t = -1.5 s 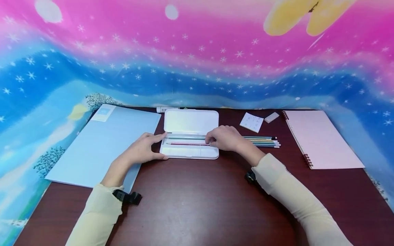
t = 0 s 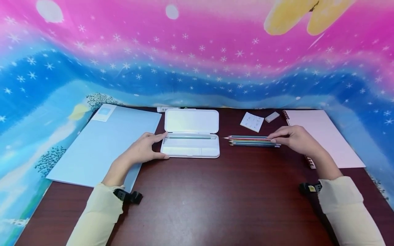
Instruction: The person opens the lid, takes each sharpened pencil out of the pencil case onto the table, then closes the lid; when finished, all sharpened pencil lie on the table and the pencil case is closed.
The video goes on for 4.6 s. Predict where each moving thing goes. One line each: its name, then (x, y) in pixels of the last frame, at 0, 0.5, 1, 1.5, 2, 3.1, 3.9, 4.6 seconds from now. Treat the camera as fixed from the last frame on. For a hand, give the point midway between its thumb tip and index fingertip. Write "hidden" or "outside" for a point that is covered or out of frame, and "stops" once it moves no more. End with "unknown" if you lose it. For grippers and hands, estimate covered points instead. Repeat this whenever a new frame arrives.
red pencil: (248, 139) (254, 144) (255, 146) stops
light teal pencil: (191, 138) (191, 138) (191, 138) (191, 138) (191, 138) (191, 140) (222, 138) (248, 143)
right hand: (266, 139) (273, 144) (271, 146) (269, 142) (232, 134) (207, 140) (241, 134) (266, 142)

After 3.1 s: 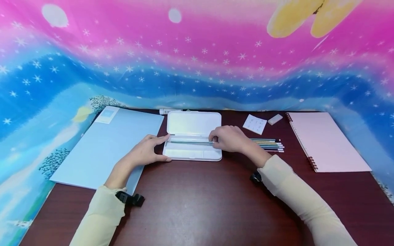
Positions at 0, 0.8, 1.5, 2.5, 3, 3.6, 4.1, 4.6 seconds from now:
light teal pencil: (193, 142) (225, 141) (251, 147) (262, 154) stops
white hinged pencil case: (193, 137) (193, 137) (193, 137) (193, 137) (193, 137) (194, 136) (192, 144) (193, 145)
right hand: (209, 143) (244, 137) (269, 145) (277, 152) (274, 142) (214, 112) (210, 143) (206, 153)

